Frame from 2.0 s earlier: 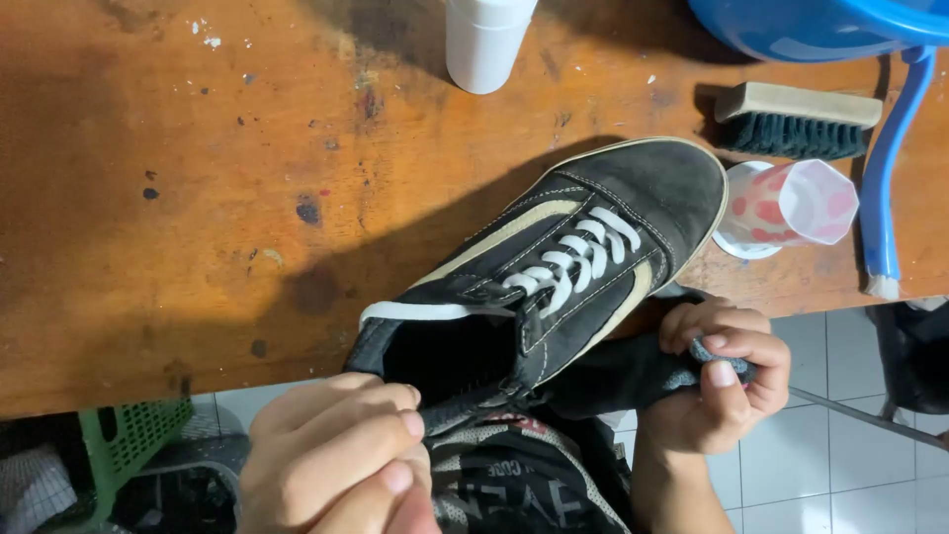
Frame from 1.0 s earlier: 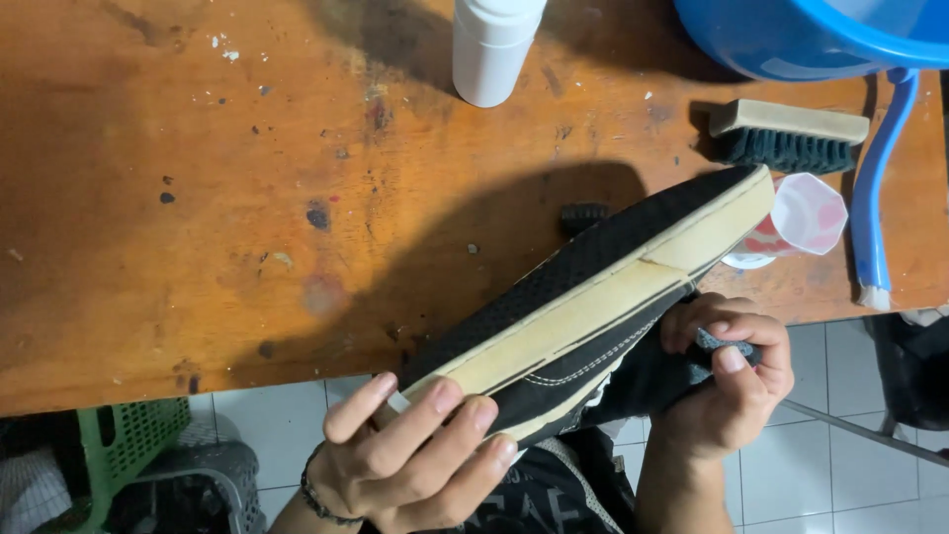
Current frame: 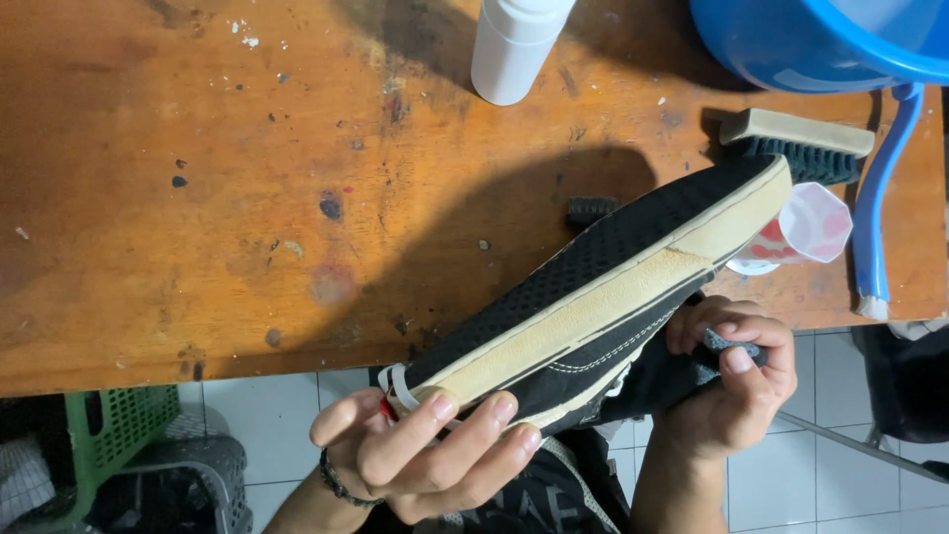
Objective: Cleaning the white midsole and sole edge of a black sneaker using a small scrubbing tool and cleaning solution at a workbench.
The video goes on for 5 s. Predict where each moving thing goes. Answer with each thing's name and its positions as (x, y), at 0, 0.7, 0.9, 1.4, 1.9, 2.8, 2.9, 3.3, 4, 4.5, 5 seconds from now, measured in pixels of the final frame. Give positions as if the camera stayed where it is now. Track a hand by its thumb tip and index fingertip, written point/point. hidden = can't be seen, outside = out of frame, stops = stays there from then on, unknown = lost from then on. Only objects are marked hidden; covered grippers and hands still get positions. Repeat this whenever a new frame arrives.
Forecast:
black sneaker with white laces and sole: (590, 300) (610, 289) (566, 273) (572, 277) (508, 286) (525, 311) (551, 333) (508, 306) (524, 297) (522, 335) (566, 258)
black and grey cleaning cloth: (670, 374) (659, 374) (653, 360) (623, 404) (631, 381) (647, 443) (650, 444) (644, 379) (658, 405) (644, 424) (644, 408)
small black-handled brush: (593, 212) (593, 212) (593, 212) (593, 212) (696, 233) (612, 96) stops
left hand: (510, 416)/(530, 424) (457, 389)/(392, 301) (410, 377)/(375, 339) (449, 404)/(406, 359) (303, 431)/(301, 376) (378, 419)/(359, 384) (375, 417)/(375, 393) (355, 408)/(358, 375) (408, 393)/(385, 356) (405, 390)/(382, 369) (473, 355)/(418, 317)
right hand: (728, 356)/(719, 339) (748, 332)/(738, 318) (740, 297)/(726, 284) (695, 383)/(682, 367) (661, 315)/(711, 248) (722, 448)/(723, 397) (730, 451)/(712, 404) (699, 329)/(693, 318) (701, 370)/(694, 361) (680, 437)/(673, 421) (665, 424)/(665, 395)

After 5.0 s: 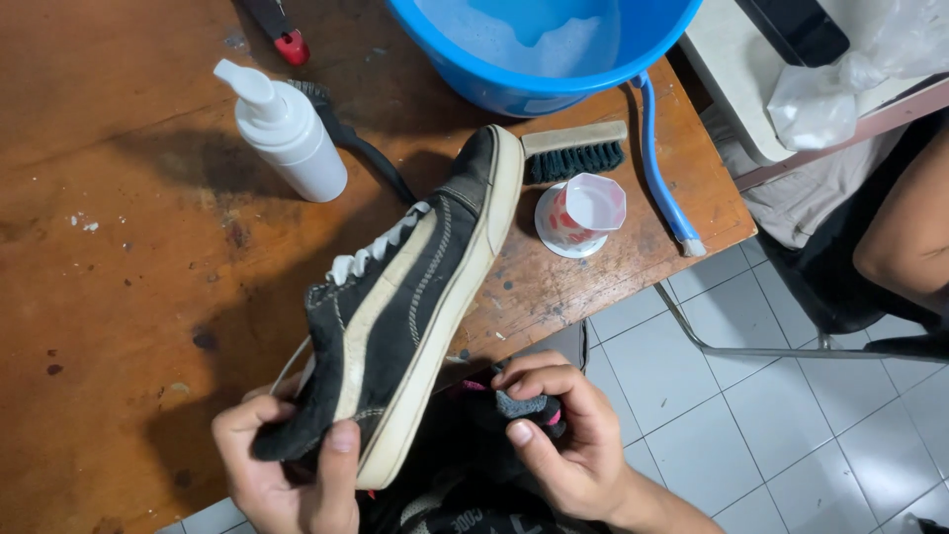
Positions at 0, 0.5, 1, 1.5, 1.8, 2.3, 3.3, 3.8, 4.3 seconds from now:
black sneaker with white laces and sole: (408, 311) (443, 313) (430, 294) (389, 295) (428, 281) (426, 276) stops
black and grey cleaning cloth: (516, 412) (476, 381) (513, 385) (482, 414) (460, 411) (462, 392) (467, 380) (470, 398) (469, 432)
left hand: (343, 427)/(292, 411) (377, 423)/(349, 393) (396, 389)/(391, 370) (374, 425)/(382, 435) (413, 405)/(433, 371) (399, 387)/(425, 350) (393, 387)/(423, 346) stops
right hand: (519, 422)/(516, 397) (463, 404)/(455, 391) (515, 369)/(526, 362) (470, 441)/(458, 408) (468, 421)/(458, 406) (462, 405)/(460, 395) (464, 375)/(471, 361) (477, 387)/(474, 371) (470, 433)/(461, 410)

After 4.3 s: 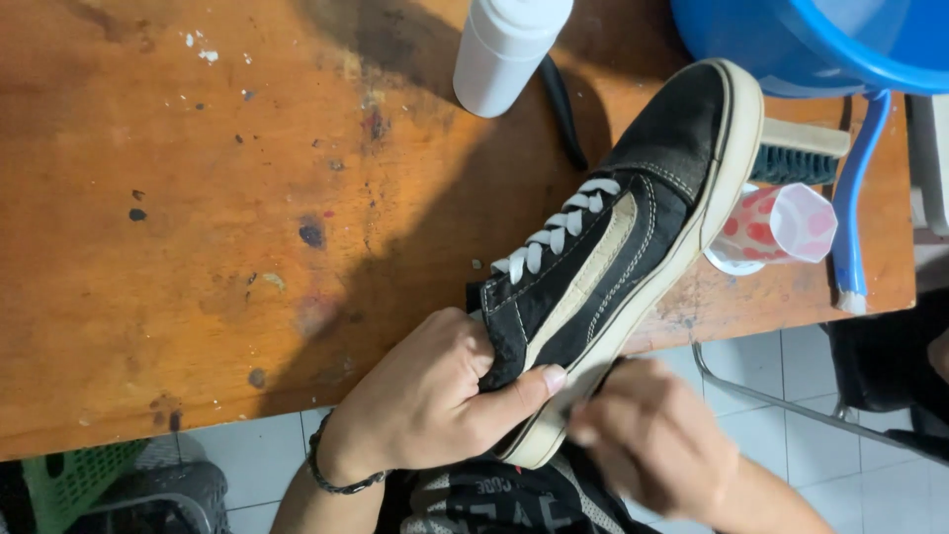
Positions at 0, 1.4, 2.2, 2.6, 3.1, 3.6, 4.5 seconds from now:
black sneaker with white laces and sole: (623, 258) (605, 259) (604, 281) (630, 273) (629, 278) (631, 279) (632, 268)
black and grey cleaning cloth: (581, 430) (611, 400) (636, 457) (604, 463) (598, 472) (601, 473) (619, 434)
left hand: (560, 373)/(587, 329) (570, 373)/(591, 328) (587, 385)/(590, 366) (593, 378)/(586, 370) (582, 378)/(527, 404) (586, 383)/(599, 349) (596, 375)/(596, 356)
right hand: (589, 435)/(584, 407) (611, 377)/(615, 349) (626, 377)/(633, 361) (589, 437)/(593, 413) (593, 434)/(590, 413) (578, 446)/(577, 423) (608, 397)/(615, 376)

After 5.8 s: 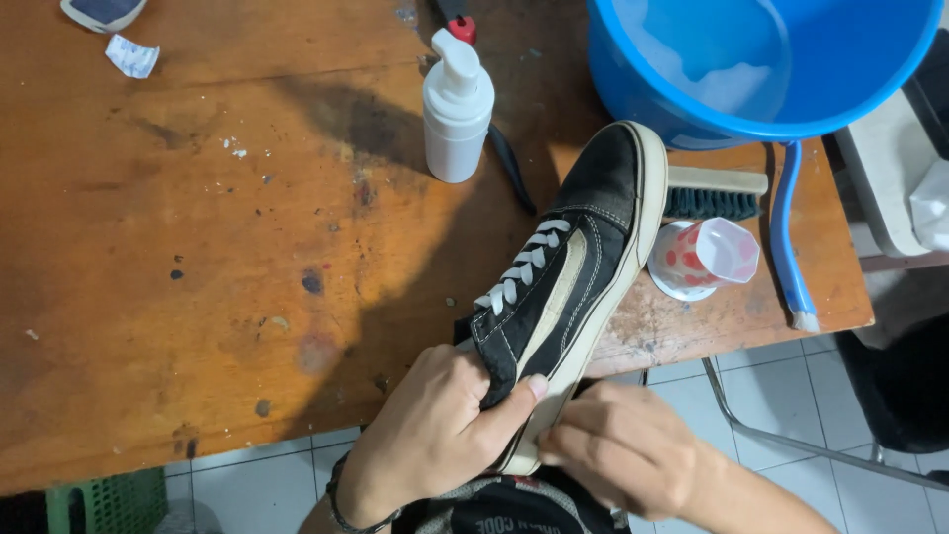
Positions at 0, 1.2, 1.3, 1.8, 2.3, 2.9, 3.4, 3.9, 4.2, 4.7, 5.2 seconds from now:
black sneaker with white laces and sole: (571, 289) (579, 291) (576, 289) (569, 291) (563, 299) (571, 290) (570, 290) (575, 287) (581, 283) (589, 279) (590, 284)
black and grey cleaning cloth: (581, 392) (590, 389) (594, 427) (590, 432) (586, 447) (581, 415) (564, 411) (566, 420) (568, 407) (591, 392) (590, 399)
left hand: (541, 381)/(485, 407) (547, 379)/(492, 414) (547, 382)/(493, 411) (540, 381)/(498, 404) (542, 383)/(521, 401) (544, 381)/(486, 408) (542, 380)/(487, 409) (545, 376)/(505, 401) (547, 379)/(482, 406) (555, 383)/(486, 414) (555, 383)/(489, 416)
right hand: (542, 453)/(547, 435) (547, 459)/(550, 444) (580, 389)/(582, 369) (567, 394)/(575, 376) (575, 406)/(577, 387) (582, 436)/(577, 410) (566, 434)/(566, 409) (576, 430)/(571, 420) (574, 444)/(567, 411) (580, 448)/(562, 430) (587, 464)/(560, 440)

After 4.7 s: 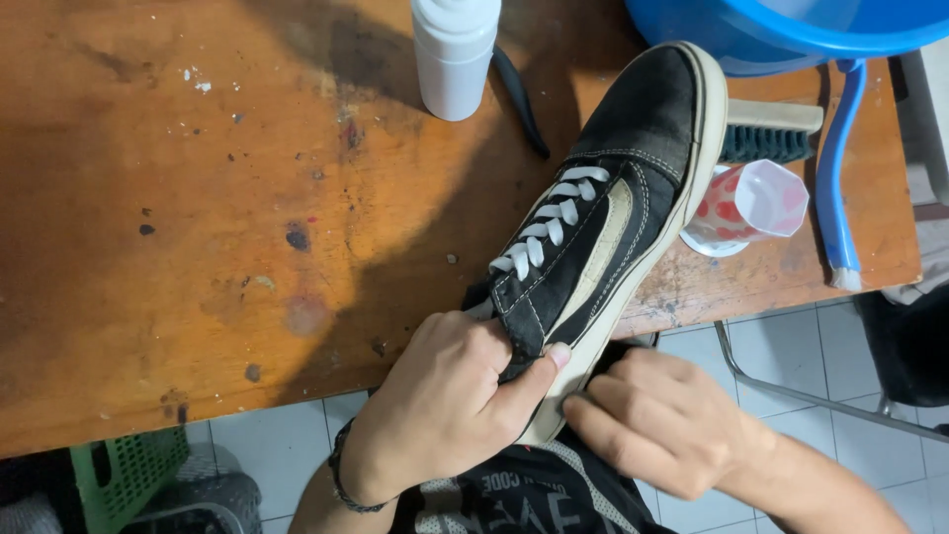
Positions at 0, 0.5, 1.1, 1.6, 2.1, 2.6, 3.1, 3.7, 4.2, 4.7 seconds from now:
black sneaker with white laces and sole: (608, 237) (609, 243) (611, 246) (607, 244) (605, 239) (603, 242) (583, 245) stops
black and grey cleaning cloth: (605, 363) (603, 370) (589, 413) (591, 404) (592, 407) (599, 371) (784, 333) (766, 313) stops
left hand: (565, 353)/(489, 386) (565, 353)/(491, 388) (564, 354)/(498, 381) (566, 352)/(488, 391) (567, 352)/(505, 384) (563, 356)/(487, 390) (554, 352)/(537, 351) (555, 355)/(540, 353) (556, 355)/(532, 361) (556, 358)/(538, 356)
right hand: (591, 423)/(572, 403) (598, 441)/(569, 413) (610, 400)/(588, 377) (616, 380)/(592, 370) (611, 396)/(580, 377) (600, 434)/(565, 407) (858, 263)/(868, 251) (807, 218)/(802, 198) (782, 215)/(860, 189) (803, 211)/(866, 175)

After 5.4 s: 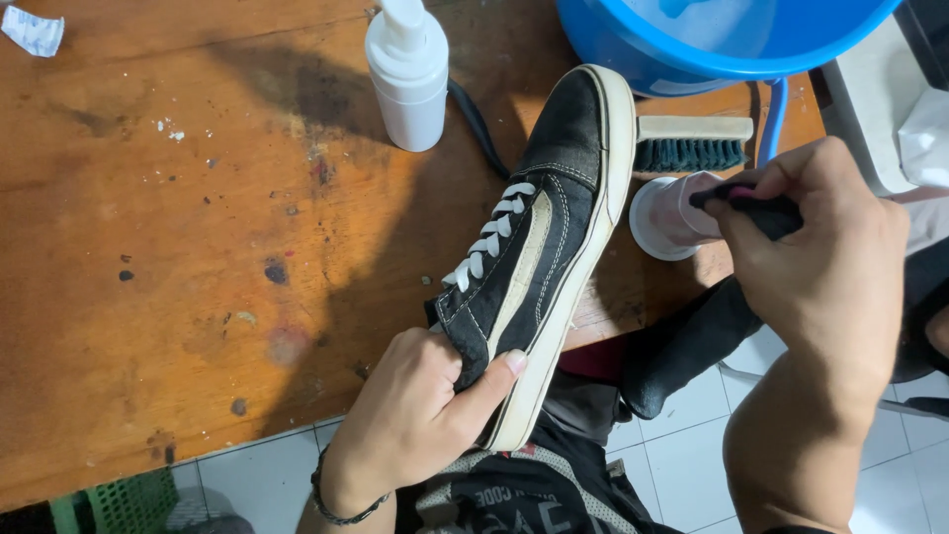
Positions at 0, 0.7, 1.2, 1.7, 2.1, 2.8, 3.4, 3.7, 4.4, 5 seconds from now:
black and grey cleaning cloth: (719, 304) (723, 310) (588, 395) (581, 365) (561, 387) (561, 362) (559, 362) (553, 384) (587, 365) (613, 390)
left hand: (519, 357)/(521, 339) (519, 358)/(511, 355) (521, 356)/(517, 350) (520, 353)/(511, 355) (520, 355)/(466, 386) (519, 357)/(470, 389) (523, 358)/(485, 385) (528, 364)/(461, 399) stops
right hand: (731, 210)/(773, 195) (747, 208)/(763, 187) (598, 407)/(595, 382) (570, 379)/(548, 361) (565, 413)/(541, 383) (578, 381)/(552, 360) (568, 386)/(554, 371) (560, 433)/(538, 406) (603, 341)/(596, 332) (636, 328)/(623, 318)

